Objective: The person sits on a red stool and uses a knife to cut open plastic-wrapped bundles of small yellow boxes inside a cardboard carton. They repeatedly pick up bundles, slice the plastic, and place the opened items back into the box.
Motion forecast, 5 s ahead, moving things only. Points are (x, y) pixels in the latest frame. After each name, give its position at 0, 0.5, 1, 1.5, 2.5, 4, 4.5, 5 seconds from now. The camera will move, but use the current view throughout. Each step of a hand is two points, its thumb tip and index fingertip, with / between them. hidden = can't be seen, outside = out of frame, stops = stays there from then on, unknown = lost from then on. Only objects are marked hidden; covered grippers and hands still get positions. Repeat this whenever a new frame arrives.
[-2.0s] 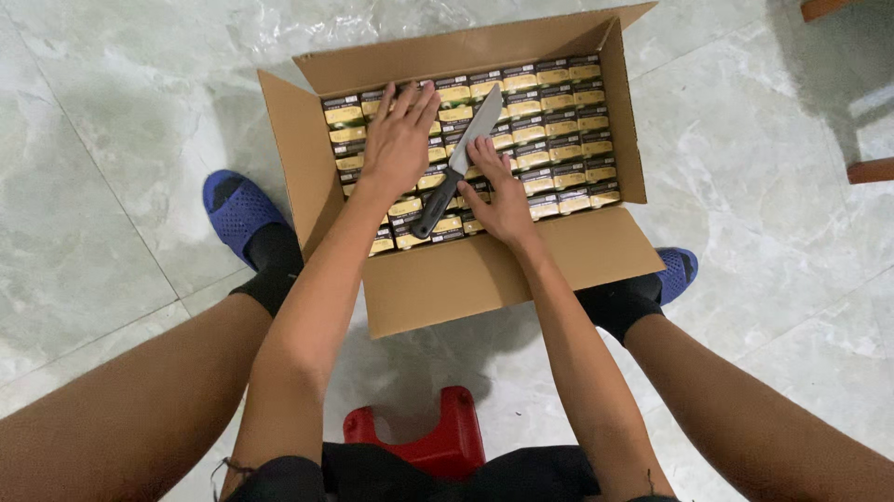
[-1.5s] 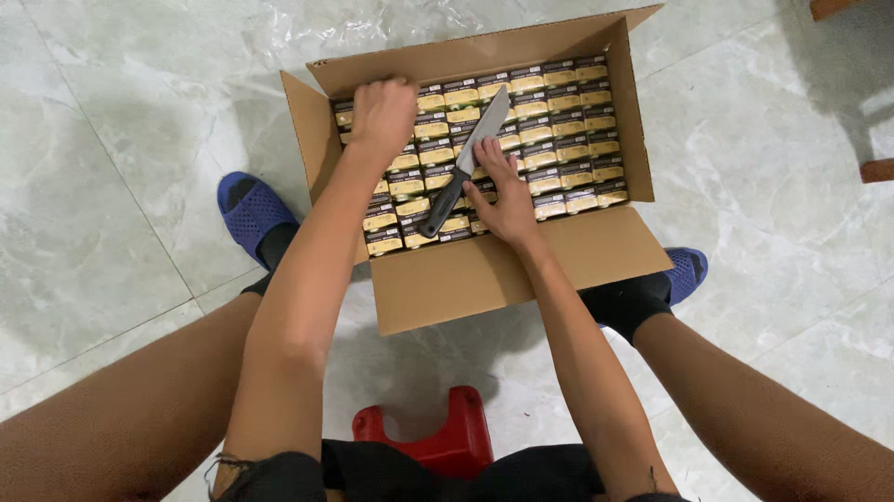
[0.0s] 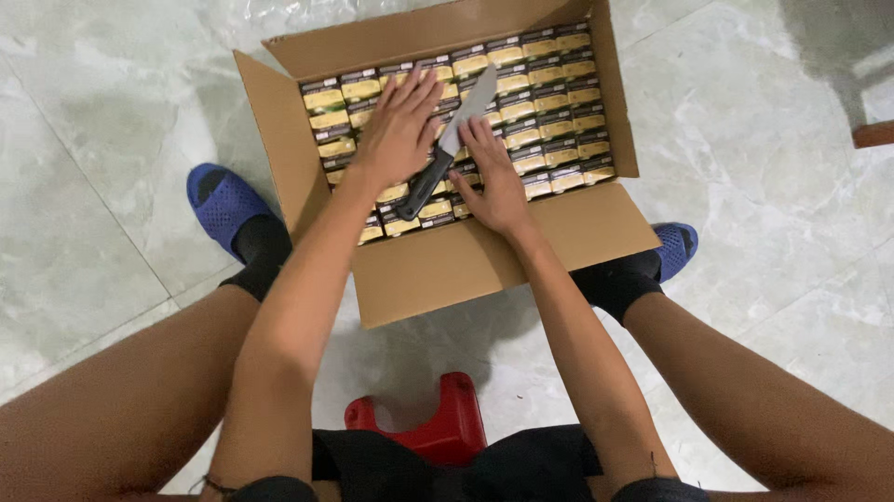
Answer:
black-handled kitchen knife: (448, 142) (448, 142) (448, 142) (448, 142) (448, 142) (448, 142) (429, 136) (427, 137)
plastic-wrapped pack of yellow drink cartons: (553, 183) (553, 183) (553, 183) (553, 183) (555, 178) (579, 176) (559, 128) (554, 135)
left hand: (437, 119)/(442, 80) (438, 167)/(439, 136) (482, 193)/(484, 177) (497, 165)/(501, 162) (512, 193)/(510, 167) (516, 204)/(518, 160) (452, 134)/(410, 106) (417, 165)/(396, 150)
right hand: (456, 175)/(467, 124) (535, 193)/(582, 156) (526, 205)/(575, 170) (536, 206)/(571, 172) (551, 208)/(586, 171) (547, 191)/(546, 160) (548, 129)/(566, 94) (509, 134)/(543, 103)

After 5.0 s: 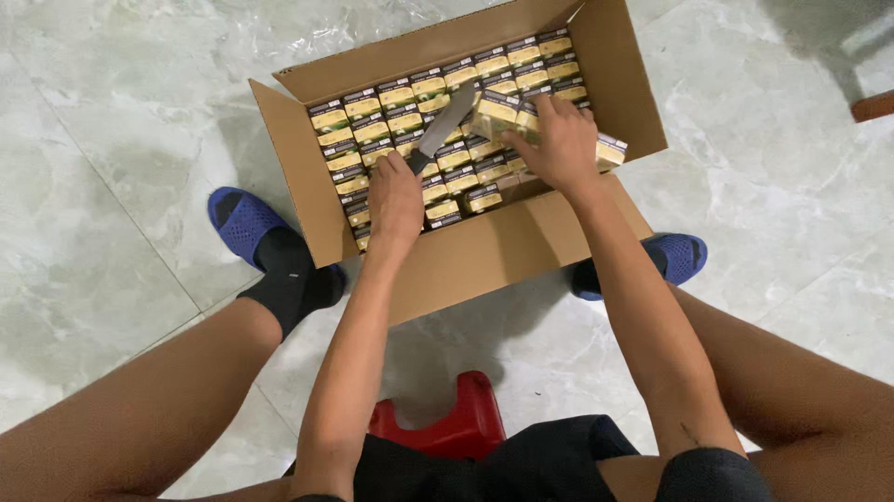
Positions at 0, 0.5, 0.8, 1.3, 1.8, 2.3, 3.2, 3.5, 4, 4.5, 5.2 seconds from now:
black-handled kitchen knife: (426, 146) (489, 150) (493, 149) (490, 148) (490, 151) (490, 148) (481, 138) (485, 161) (492, 151) (493, 147) (474, 159)
plastic-wrapped pack of yellow drink cartons: (545, 132) (540, 137) (537, 138) (534, 138) (532, 135) (530, 136) (521, 131) (516, 134) (527, 135) stops
left hand: (420, 174)/(399, 162) (473, 184)/(470, 196) (477, 192)/(471, 195) (478, 195)/(465, 196) (487, 178)/(473, 180) (488, 179)/(473, 182) (478, 162)/(462, 166) (487, 189)/(471, 192) (492, 177)/(477, 179) (492, 174)/(476, 172) (473, 185)/(457, 190)
right hand: (505, 137)/(534, 106) (496, 142)/(533, 116) (500, 144)/(532, 124) (494, 142)/(518, 113) (496, 140)/(526, 116) (495, 139)/(520, 111) (503, 135)/(518, 99) (499, 137)/(521, 109) (500, 140)/(523, 113) (500, 145)/(512, 108) (499, 149)/(513, 116)

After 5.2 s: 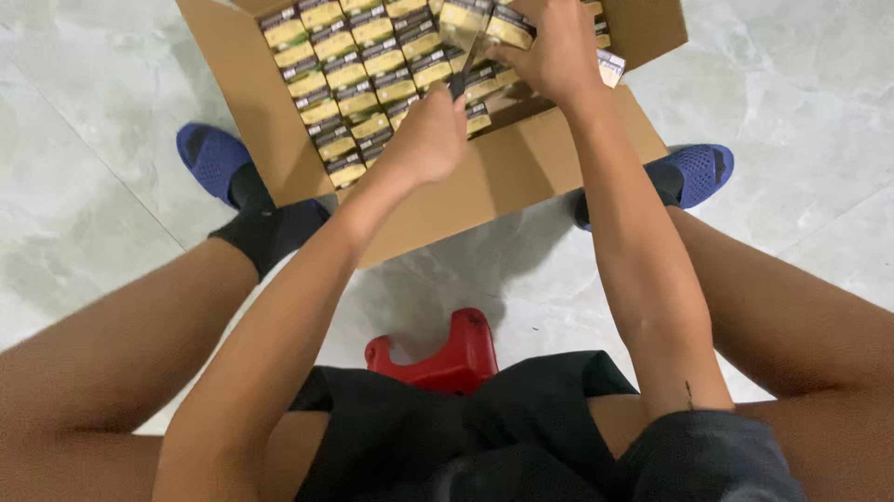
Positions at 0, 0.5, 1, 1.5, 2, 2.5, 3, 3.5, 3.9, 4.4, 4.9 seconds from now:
black-handled kitchen knife: (464, 67) (456, 26) outside (421, 70) (434, 60) (430, 55) (428, 73) (388, 55) (347, 48) (327, 25) (327, 25)
plastic-wrapped pack of yellow drink cartons: (525, 39) (527, 42) (518, 16) (504, 26) (504, 28) (499, 32) (497, 36) (503, 35) (512, 34) (469, 69) (493, 87)
left hand: (465, 101)/(449, 108) (452, 50)/(441, 72) (450, 47)/(443, 64) (432, 122)/(411, 103) (446, 128)/(441, 92) (437, 86)/(435, 63) (430, 85)/(433, 70) (412, 83)/(411, 54) (395, 79)/(376, 58) (423, 27)/(415, 56) (447, 32)/(448, 48)
right hand: (496, 54)/(512, 10) (490, 53)/(504, 13) (502, 32)/outside (464, 73)/outside (466, 73)/outside (462, 78)/outside (463, 80)/outside (467, 81)/outside (475, 79)/outside (452, 108)/(464, 26) (530, 15)/(515, 52)

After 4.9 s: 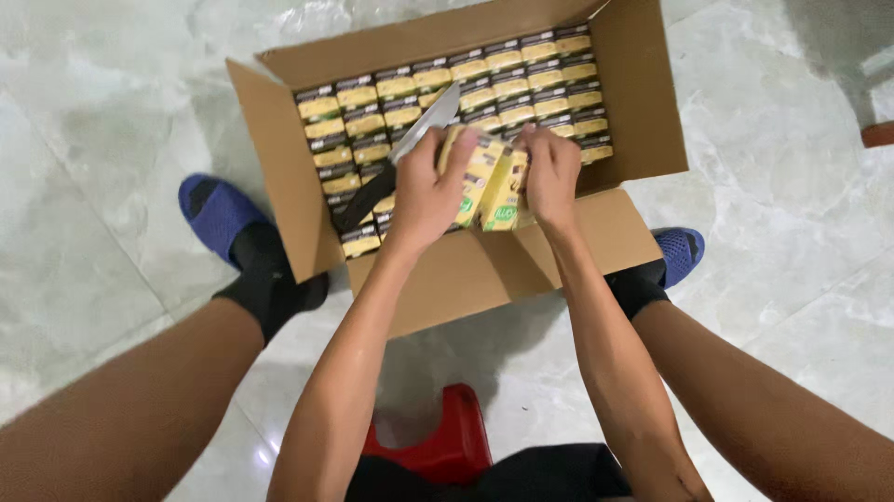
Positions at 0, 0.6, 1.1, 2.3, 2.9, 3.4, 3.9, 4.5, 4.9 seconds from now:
plastic-wrapped pack of yellow drink cartons: (500, 181) (513, 174) (505, 183) (491, 190) (470, 181) (458, 194) (532, 96) (542, 68) (540, 72)
single yellow drink carton: hidden hidden hidden hidden (449, 132) (411, 120) (390, 138) (460, 176) (499, 190)
left hand: (470, 137)/(465, 145) (494, 135)/(468, 134) (478, 149)/(489, 166) (448, 150)/(472, 168) (441, 115)/(429, 116) (369, 81)/(421, 97) (423, 135)/(367, 119) (476, 196)/(451, 138) (501, 204)/(487, 158)
right hand: (536, 125)/(518, 151) (566, 130)/(534, 141) (552, 122)/(509, 149) (528, 130)/(495, 149) (456, 162)/(461, 159) (455, 169)/(473, 174) (569, 60)/(566, 68) (571, 22)/(569, 41) (557, 51)/(593, 61)

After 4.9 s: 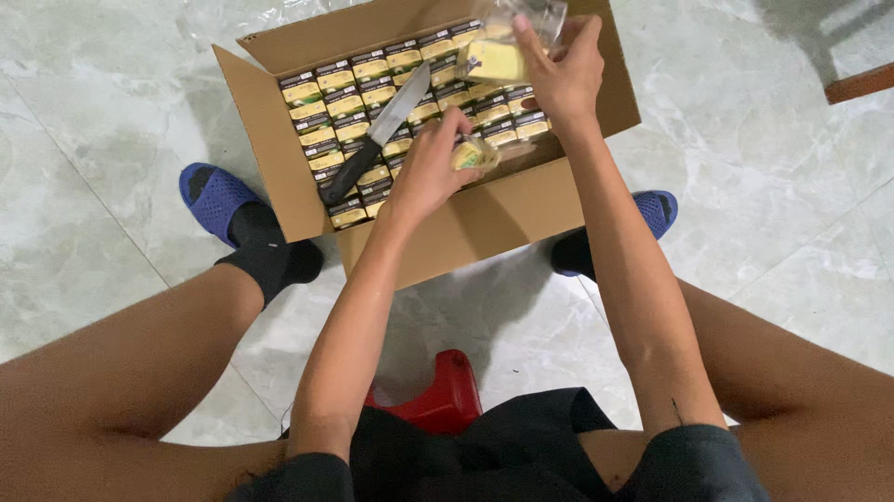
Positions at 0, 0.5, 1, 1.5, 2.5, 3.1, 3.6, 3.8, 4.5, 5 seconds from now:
black-handled kitchen knife: (379, 134) (379, 134) (379, 134) (379, 134) (379, 134) (379, 134) (379, 134) (379, 134) (379, 122) (365, 122)
plastic-wrapped pack of yellow drink cartons: (508, 49) (505, 43) (492, 49) (489, 45) (501, 39) (505, 41) (503, 47) (502, 45) (536, 46) (514, 94)
single yellow drink carton: (472, 156) (502, 153) (485, 162) (478, 170) stops
left hand: (481, 177)/(463, 131) (498, 163)/(512, 136) (482, 172)/(491, 144) (437, 150)/(434, 146) (411, 188)/(409, 179) (415, 180)/(417, 182) (448, 172)/(454, 165) (443, 181)/(450, 174) (420, 152)/(418, 151) (377, 140)/(356, 136)
right hand: (522, 26)/(558, 35) (504, 28)/(517, 25) (494, 36)/(519, 26) (506, 9)/outside (489, 66)/(558, 9) (486, 70)/(554, 4) (477, 69)/(548, 14) (474, 65)/(538, 15) (498, 56)/(566, 27) (542, 71)/(533, 107)

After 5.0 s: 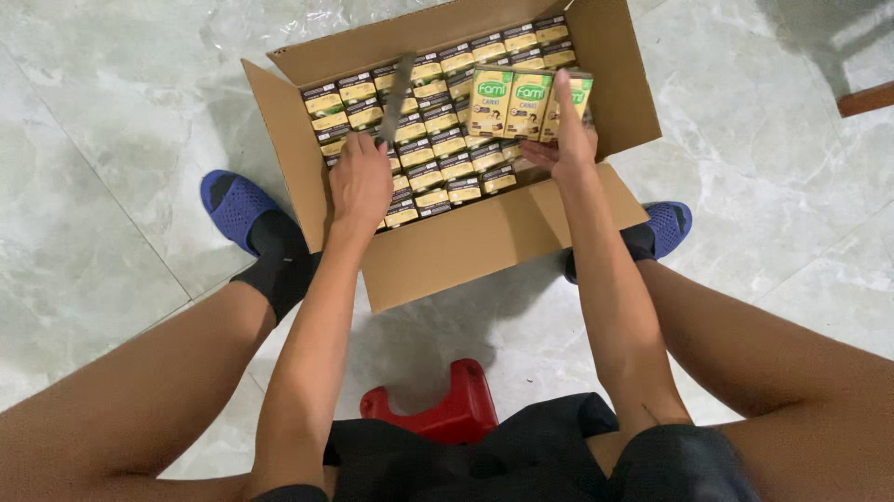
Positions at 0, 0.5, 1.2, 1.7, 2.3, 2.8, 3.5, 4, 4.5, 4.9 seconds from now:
black-handled kitchen knife: (387, 134) (472, 144) (454, 157) (468, 140) (452, 149) (452, 145) (445, 120) (439, 100) stops
plastic-wrapped pack of yellow drink cartons: (528, 105) (508, 104) (490, 120) (488, 116) (479, 118) (481, 120) (486, 138) (466, 163) (469, 170) (472, 149)
left hand: (392, 150)/(371, 145) (465, 176)/(457, 162) (436, 198)/(426, 169) (452, 170)/(447, 150) (441, 177)/(443, 172) (447, 182)/(451, 176) (398, 130)/(385, 119) (442, 111)/(432, 124) (419, 102)/(450, 129) (465, 125)/(451, 130)
right hand: (557, 83)/(547, 118) (503, 153)/(553, 88) (469, 157)/(512, 90) (468, 153)/(505, 84) (468, 158)/(498, 86) (463, 155)/(494, 86) (476, 174)/(503, 108) (483, 106)/(473, 128) (497, 112)/(485, 145) (510, 98)/(497, 109)

